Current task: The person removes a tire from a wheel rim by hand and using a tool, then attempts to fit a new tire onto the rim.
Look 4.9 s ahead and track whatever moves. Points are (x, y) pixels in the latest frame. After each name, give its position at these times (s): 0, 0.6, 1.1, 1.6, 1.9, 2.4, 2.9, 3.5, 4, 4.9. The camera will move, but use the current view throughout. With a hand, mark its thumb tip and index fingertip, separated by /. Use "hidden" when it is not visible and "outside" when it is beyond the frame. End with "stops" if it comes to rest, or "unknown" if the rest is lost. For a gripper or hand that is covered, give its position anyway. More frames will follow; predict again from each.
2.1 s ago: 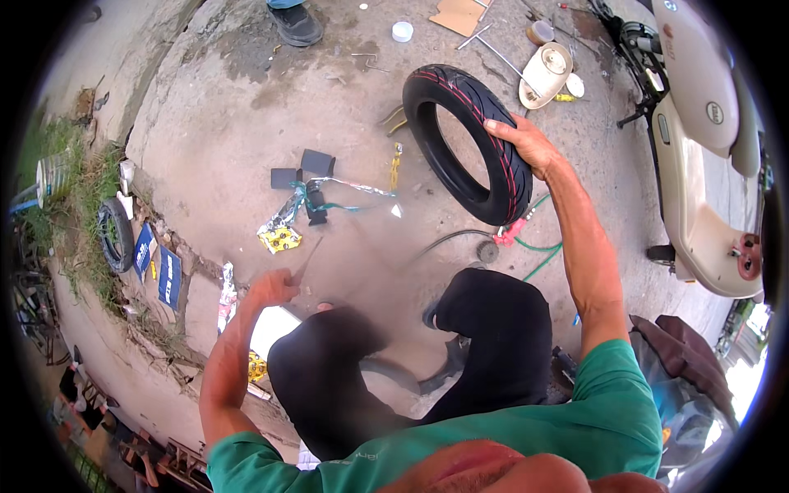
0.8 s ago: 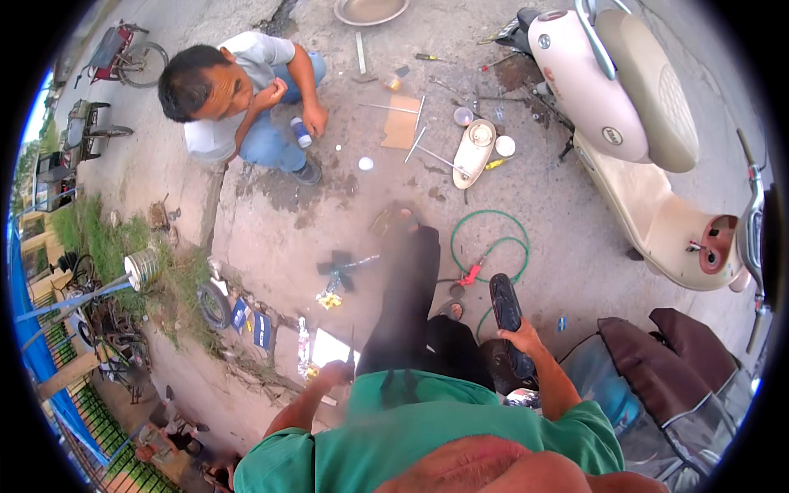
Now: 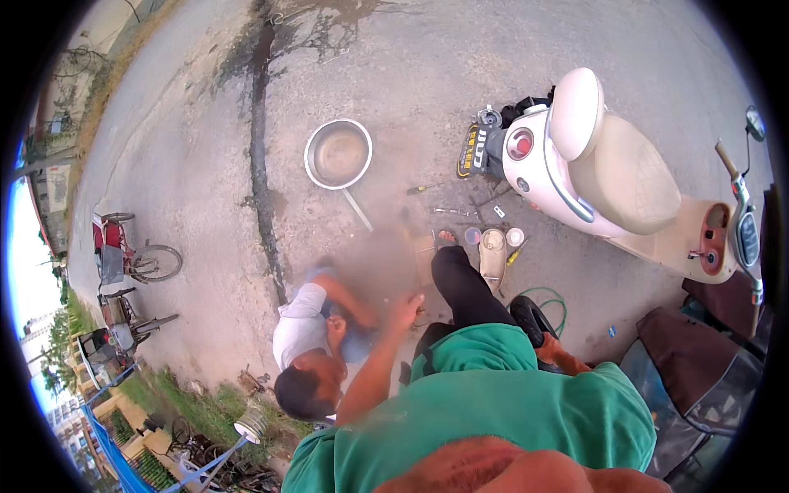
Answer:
black tire with red stripes: (535, 328) (498, 256) (446, 159) (477, 71) (513, 61) (527, 77) (518, 85) (522, 104) (524, 100) (529, 103)
screwdriver with brown handle: hidden hidden outside outside (523, 18) (550, 73) hidden hidden hidden (545, 62)
left hand: (422, 300)/(423, 306) (309, 214)/(307, 212) outside outside (515, 17)/(511, 14) (549, 75)/(549, 74) (561, 95)/(549, 99) (566, 99)/(558, 107) (564, 92)/(555, 101) (579, 94)/(569, 103)
right hand: (527, 352)/(542, 335) (474, 271)/(495, 273) (418, 155)/(436, 177) (462, 55)/(471, 80) (496, 47)/(504, 72) (513, 75)/(516, 88) (517, 82)/(519, 94) (500, 111)/(503, 131) (519, 110)/(516, 126) (537, 136)/(532, 139)

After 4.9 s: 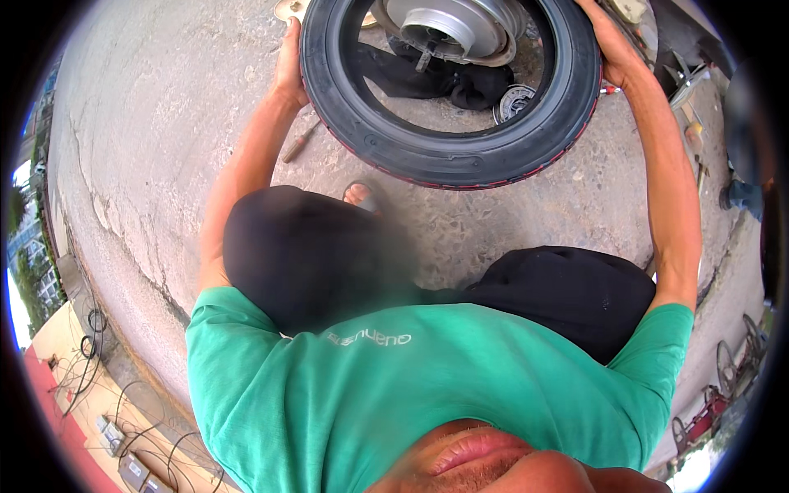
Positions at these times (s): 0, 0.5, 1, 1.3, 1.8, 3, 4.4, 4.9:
black tire with red stripes: (450, 68) (447, 57) (445, 54) outside (403, 7) (417, 17) (423, 30) (426, 37)
left hand: (289, 24)/(332, 24) (298, 18)/(338, 16) (293, 12)/(336, 12) (142, 7)/outside (259, 14)/(281, 6) (251, 10)/outside (275, 24)/(315, 16) (287, 27)/(327, 22)

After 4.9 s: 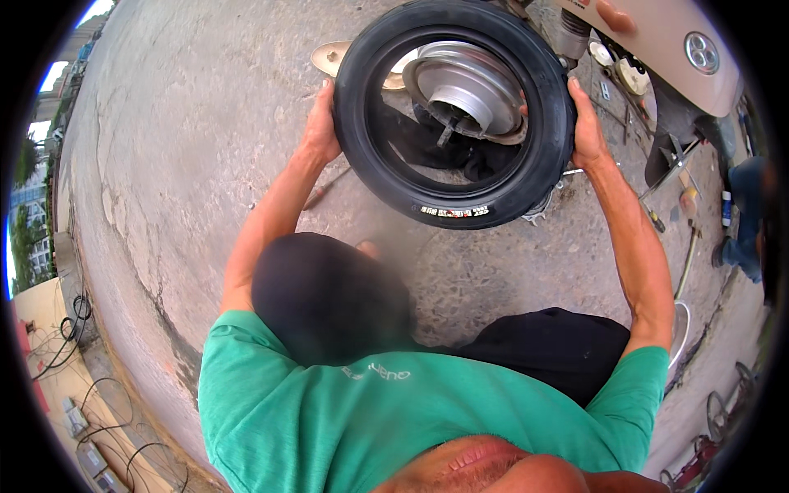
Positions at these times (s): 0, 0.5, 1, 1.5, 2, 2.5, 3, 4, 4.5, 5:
black tire with red stripes: (454, 113) (457, 118) (458, 114) (465, 105) (474, 95) (486, 84) (482, 81) (486, 85) (489, 83) (491, 104)
left hand: (330, 80)/(366, 82) (340, 83)/(371, 87) (344, 72)/(372, 78) (358, 46)/(384, 55) (375, 37)/(399, 46) (406, 16)/(429, 34) (396, 13)/(416, 36) (419, 12)/(430, 33) (433, 11)/(448, 33) (440, 15)/(454, 40)
right hand: (572, 79)/(532, 84) (565, 91)/(537, 94) (546, 106)/(559, 94) (543, 122)/(560, 100) (558, 134)/(569, 107) (560, 135)/(573, 121) (551, 117)/(565, 108) (553, 137)/(569, 131) (556, 144)/(568, 132) (564, 174)/(575, 165)

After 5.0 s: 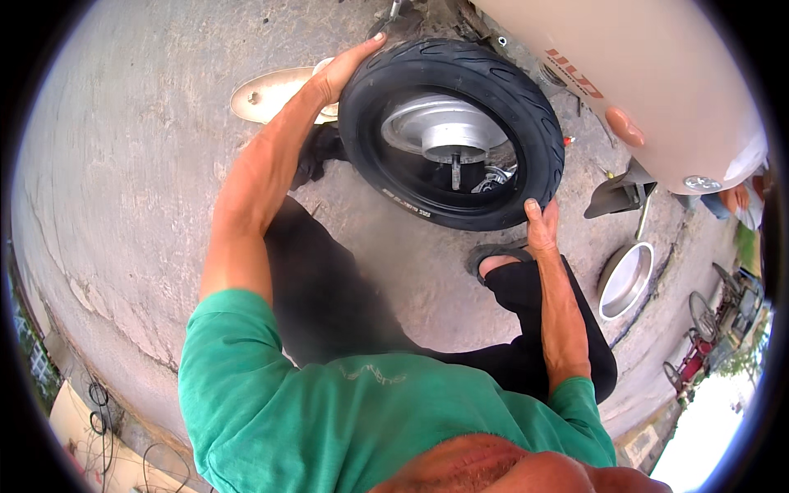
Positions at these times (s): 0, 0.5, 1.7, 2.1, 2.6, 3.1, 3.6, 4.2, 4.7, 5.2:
black tire with red stripes: (451, 134) (452, 130) (453, 124) (450, 126) (430, 111) (418, 123) (413, 123) (409, 110) (399, 118) (393, 107)
left hand: (377, 32)/(396, 54) (369, 36)/(385, 59) (378, 47)/(400, 71) (364, 37)/(389, 63) (331, 37)/(363, 49) (325, 45)/(353, 52) (320, 56)/(339, 54) (317, 55)/(338, 52) (307, 59)/(333, 56) (300, 55)/(322, 53)
right hand: (530, 201)/(537, 173) (520, 131)/(552, 108) (546, 133)/(557, 115) (523, 129)/(554, 108) (496, 132)/(523, 103) (485, 164)/(509, 128) (524, 140)/(504, 127) (488, 126)/(476, 117) (486, 121)/(470, 115) (472, 112)/(466, 101)

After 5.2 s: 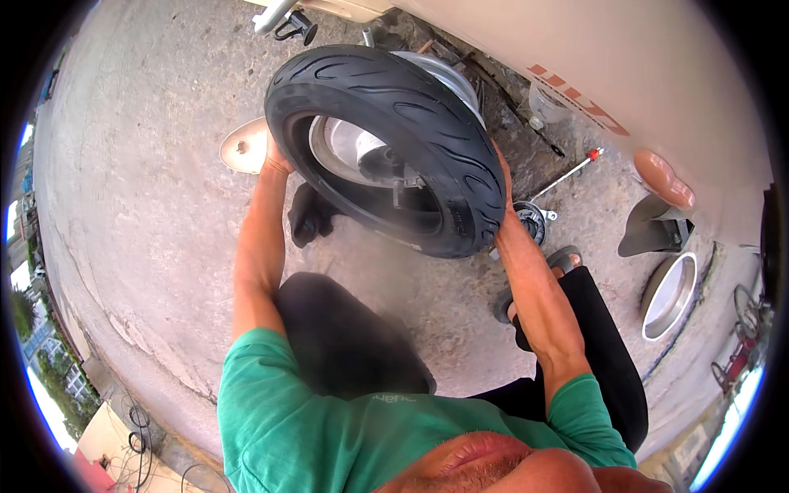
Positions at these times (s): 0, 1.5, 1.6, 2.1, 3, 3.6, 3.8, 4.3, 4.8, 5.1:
black tire with red stripes: (385, 150) (399, 135) (394, 136) (408, 133) (405, 135) (403, 145) (400, 147) (408, 152) (408, 150) (392, 144)
left hand: (281, 107)/(305, 99) (275, 80)/(310, 83) (279, 67)/(312, 65) (281, 88)/(311, 91) (279, 108)/(307, 113) (267, 102)/(302, 100) (259, 104)/(293, 101) (263, 118)/(297, 113) (259, 120)/(283, 112) (252, 124)/(274, 121)
right hand: (471, 143)/(464, 130) (501, 159)/(534, 128) (511, 155)/(535, 128) (533, 148)/(539, 130) (511, 146)/(524, 124) (499, 137)/(508, 117) (492, 132)/(502, 108) (497, 136)/(510, 108) (483, 144)/(500, 120) (469, 135)/(492, 112)

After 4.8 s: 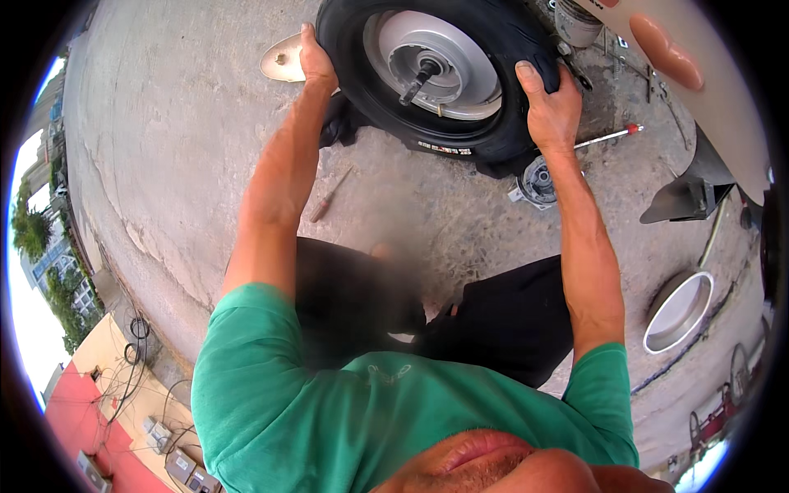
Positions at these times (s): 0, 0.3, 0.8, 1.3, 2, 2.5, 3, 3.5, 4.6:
black tire with red stripes: (438, 67) (425, 61) (431, 63) (426, 59) (392, 100) (282, 116) stops
silver wheel rim with hub motor: (433, 67) (433, 67) (433, 67) (433, 67) (433, 67) (457, 52) (458, 47) (458, 57) (437, 61)
left hand: (299, 29)/(324, 26) (293, 34)/(316, 36) (298, 34)/(322, 33) (320, 25)/(341, 27) (253, 22)/(302, 20) (200, 68)/(223, 75) (361, 22)/(368, 8) (393, 72)/(397, 80) (374, 32)/(373, 15)
right hand: (508, 62)/(533, 54) (493, 49)/(525, 43) (494, 46)/(523, 43) (507, 51)/(537, 45) (445, 177)/(493, 120) (495, 112)/(501, 124) (483, 109)/(481, 116) (507, 76)/(534, 94) (464, 138)/(502, 102)

